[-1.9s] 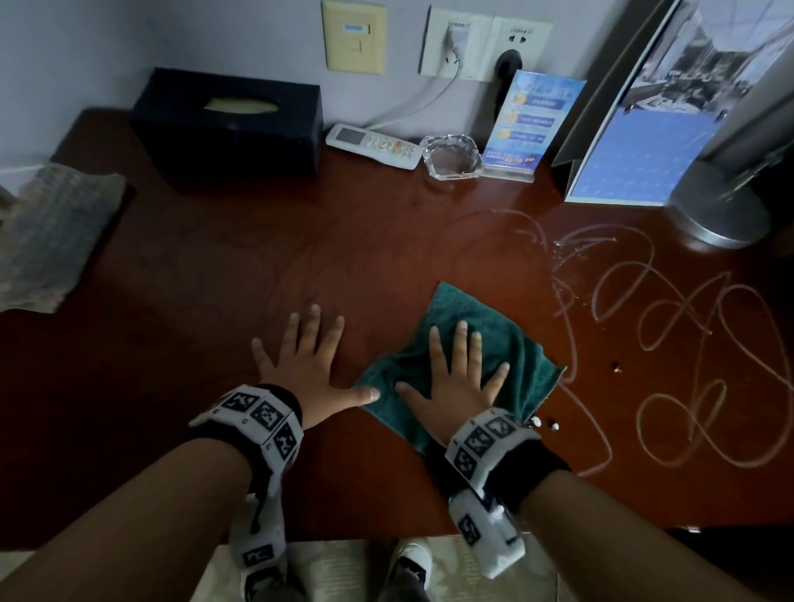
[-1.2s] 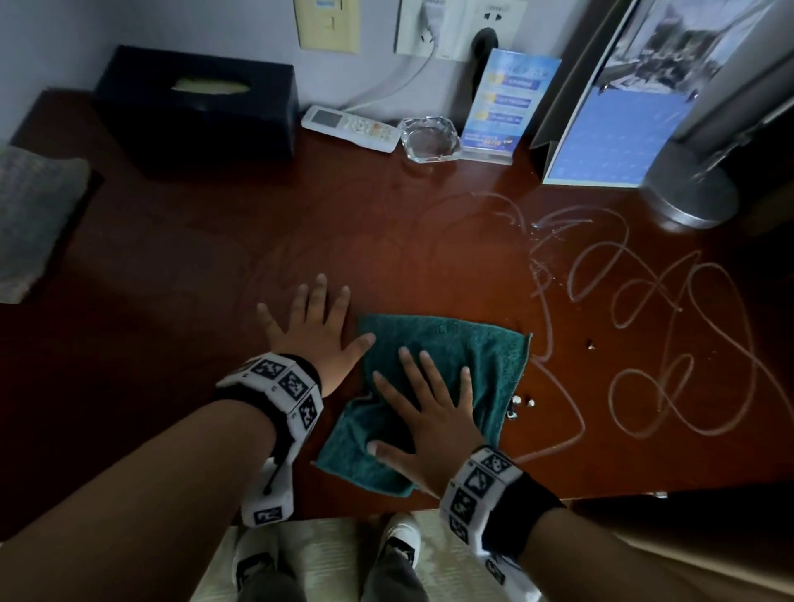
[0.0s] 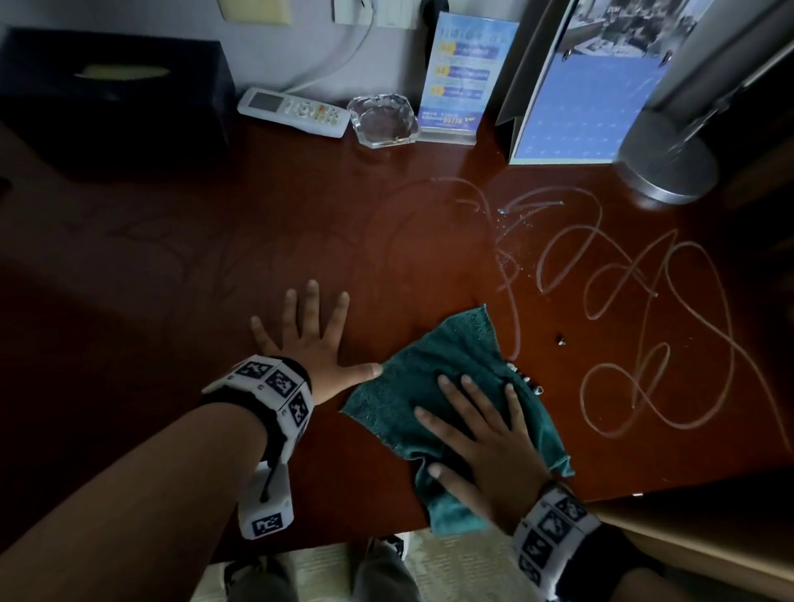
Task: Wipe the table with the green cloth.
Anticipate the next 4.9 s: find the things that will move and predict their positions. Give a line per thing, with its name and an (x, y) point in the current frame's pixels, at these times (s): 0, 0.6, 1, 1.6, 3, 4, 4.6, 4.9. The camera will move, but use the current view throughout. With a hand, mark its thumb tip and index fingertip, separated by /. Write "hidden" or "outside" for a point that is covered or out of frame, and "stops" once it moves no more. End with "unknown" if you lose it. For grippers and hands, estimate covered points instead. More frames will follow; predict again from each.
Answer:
green cloth: (454, 410) (470, 406) (472, 399) (483, 384) (471, 301) (449, 228) (471, 234) (491, 239)
left hand: (383, 366)/(342, 294) (384, 372)/(341, 294) (388, 377)/(344, 293) (381, 342)/(343, 292) (443, 343)/(389, 275) (442, 347)/(390, 283) (443, 346)/(391, 267) (445, 346)/(393, 267)
right hand: (428, 461)/(419, 407) (443, 446)/(432, 398) (454, 442)/(440, 394) (446, 447)/(412, 398) (432, 316)/(403, 275) (404, 211)/(408, 175) (434, 246)/(423, 192) (448, 247)/(448, 195)

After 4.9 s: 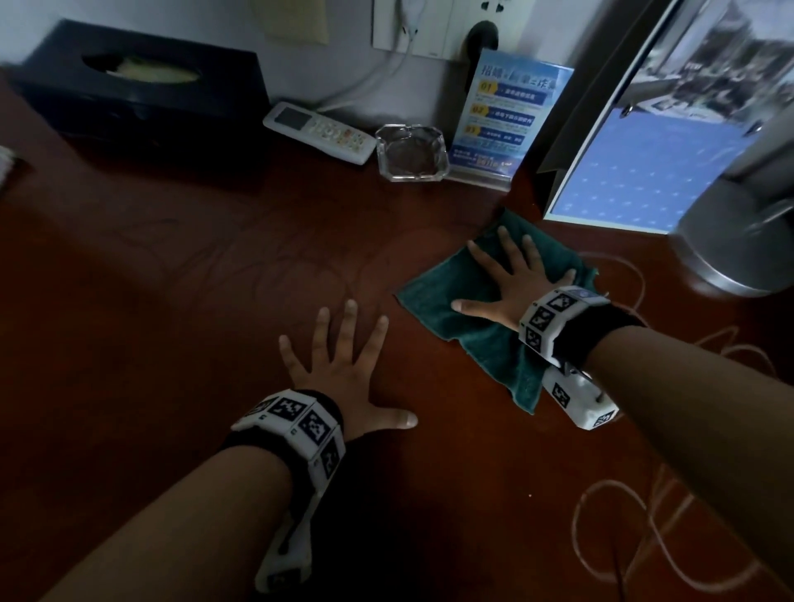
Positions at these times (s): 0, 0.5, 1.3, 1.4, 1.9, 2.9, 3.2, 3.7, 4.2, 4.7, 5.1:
green cloth: (502, 304) (526, 328) (544, 380) (546, 387) (551, 420) (562, 498) (569, 513) (569, 531) (576, 538) (608, 549) (613, 534)
left hand: (421, 421)/(384, 316) (421, 424)/(385, 317) (420, 423)/(385, 317) (419, 423)/(384, 317) (422, 423)/(383, 317) (452, 429)/(426, 333) (487, 429)/(467, 355) (491, 436)/(466, 357) stops
right hand: (450, 305)/(464, 244) (469, 331)/(499, 271) (485, 384)/(522, 319) (485, 390)/(523, 326) (489, 428)/(531, 357) (513, 457)/(577, 414) (509, 496)/(565, 429) (502, 532)/(531, 458) (511, 541)/(527, 472) outside/(558, 528) outside/(581, 557)

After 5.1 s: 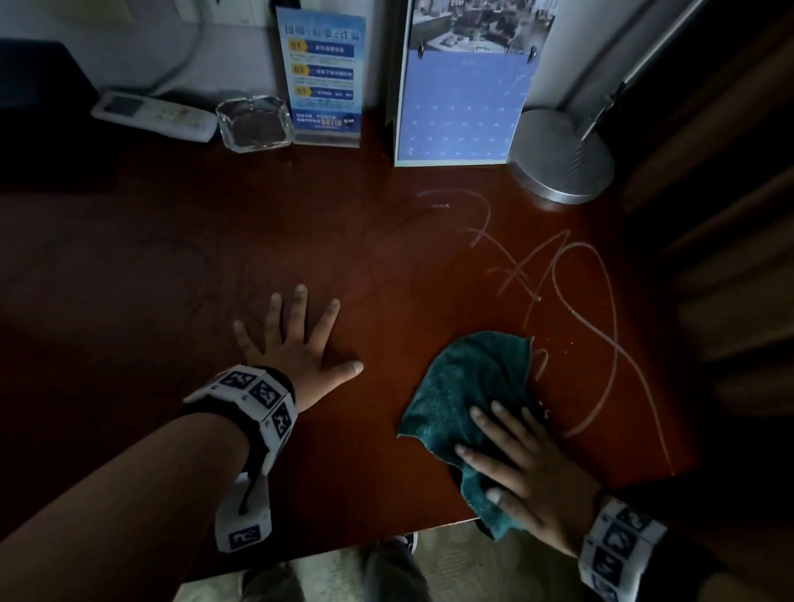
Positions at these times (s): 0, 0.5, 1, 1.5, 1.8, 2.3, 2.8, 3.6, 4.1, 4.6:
green cloth: (478, 416) (489, 407) (491, 371) (479, 323) (462, 317) (428, 272) (446, 246) (510, 282) (555, 327) (577, 372)
left hand: (364, 363)/(335, 299) (367, 361)/(334, 298) (401, 337)/(369, 275) (402, 338)/(370, 275) (407, 336)/(372, 275) (401, 336)/(370, 274) (402, 339)/(371, 274) (402, 340)/(371, 275) (404, 339)/(370, 274) (416, 330)/(375, 272)
right hand: (486, 483)/(456, 442) (502, 471)/(476, 429) (515, 431)/(479, 395) (482, 343)/(455, 330) (433, 334)/(397, 299) (386, 270)/(370, 229) (402, 241)/(408, 194) (469, 300)/(485, 240) (508, 334)/(537, 281) (523, 371)/(561, 321)

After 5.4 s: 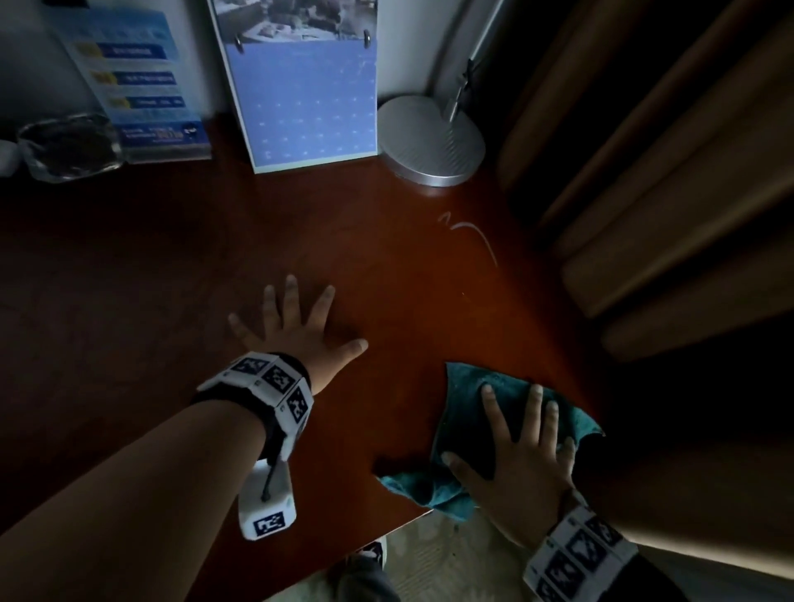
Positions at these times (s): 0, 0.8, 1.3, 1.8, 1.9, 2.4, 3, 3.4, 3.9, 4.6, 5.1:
green cloth: (496, 437) (513, 415) (507, 364) (488, 296) (485, 285) (438, 268) (438, 282) (441, 311) (490, 358) (364, 434) (187, 513)
left hand: (368, 338)/(328, 283) (372, 345)/(330, 284) (373, 345)/(330, 286) (371, 348)/(331, 287) (372, 347)/(331, 287) (370, 348)/(330, 287) (413, 296)/(397, 247) (430, 345)/(429, 298) (477, 403)/(484, 354) (330, 507)/(350, 432) outside/(157, 509)
right hand: (450, 453)/(493, 381) (470, 397)/(517, 364) (452, 329)/(502, 290) (433, 265)/(469, 225) (427, 260)/(456, 216) (388, 301)/(371, 238) (455, 299)/(442, 240) (455, 360)/(459, 288) (493, 397)/(517, 331) (345, 486)/(396, 398) (151, 587)/(223, 459)

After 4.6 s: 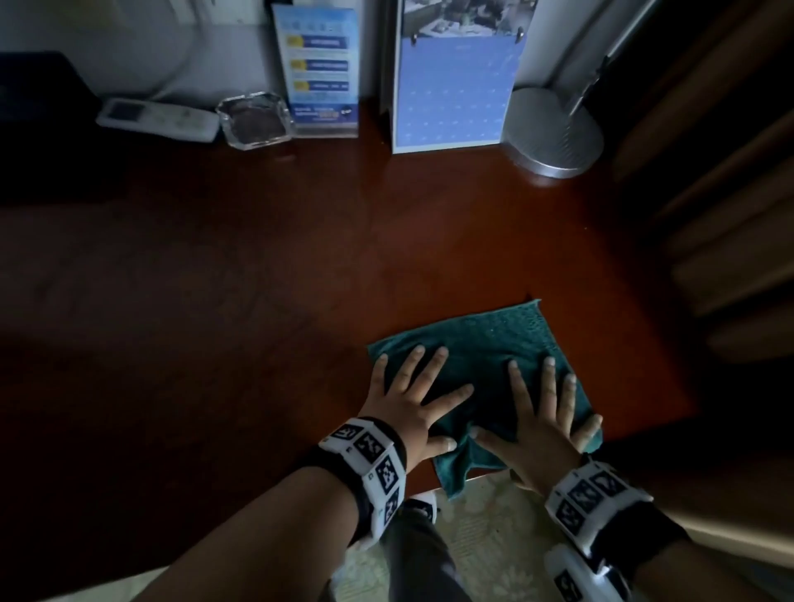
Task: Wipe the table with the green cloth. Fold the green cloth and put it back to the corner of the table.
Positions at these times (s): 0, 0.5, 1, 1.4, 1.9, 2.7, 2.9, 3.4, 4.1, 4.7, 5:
green cloth: (486, 387) (347, 425) (190, 448) (157, 447) (137, 458) outside outside outside outside outside outside
left hand: (456, 440)/(474, 384) (307, 486)/(329, 414) (135, 513)/(144, 419) (19, 451)/(24, 415) outside outside outside outside outside outside outside
right hand: (465, 427)/(515, 361) (324, 471)/(377, 386) (168, 511)/(216, 403) outside/(101, 520) outside/(67, 573) outside outside outside outside outside outside

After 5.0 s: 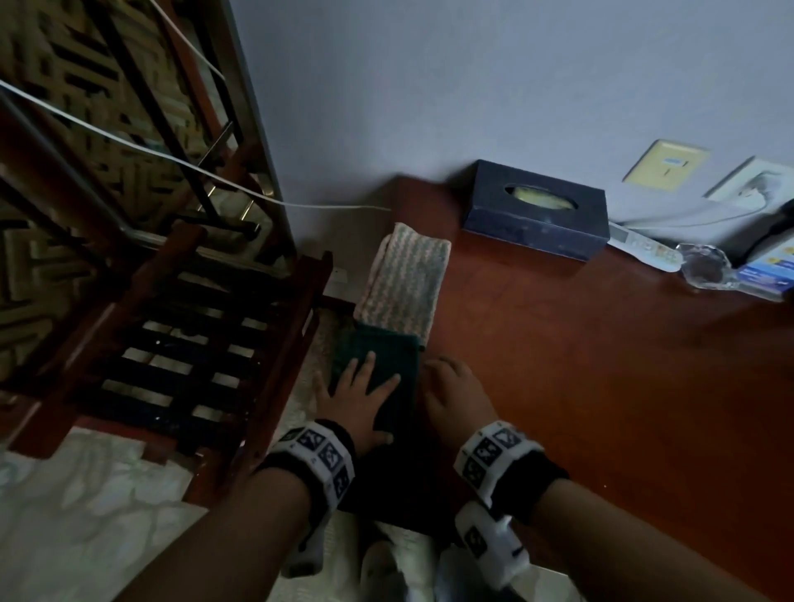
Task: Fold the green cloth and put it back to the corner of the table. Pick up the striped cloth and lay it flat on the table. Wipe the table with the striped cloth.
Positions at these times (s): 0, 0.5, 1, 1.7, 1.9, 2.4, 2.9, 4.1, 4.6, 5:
green cloth: (375, 412) (357, 420) (329, 393) stops
striped cloth: (404, 283) (402, 285) (520, 334) (501, 355) (506, 359) (537, 276) (561, 248) (503, 304) (500, 298) (498, 297)
left hand: (391, 431)/(396, 370) (389, 409)/(392, 367) (482, 336)/(471, 323) (470, 350)/(467, 330) (471, 354)/(467, 341) (506, 238)/(509, 236) (508, 246)/(503, 246) (441, 335)/(424, 285) (485, 300)/(483, 270) (495, 318)/(486, 277)
right hand: (425, 390)/(420, 362) (424, 350)/(402, 319) (487, 376)/(484, 349) (543, 316)/(525, 292) (564, 310)/(554, 305) (660, 234)/(643, 234) (667, 249)/(657, 248) (458, 327)/(456, 289) (492, 303)/(504, 260) (498, 306)/(515, 268)

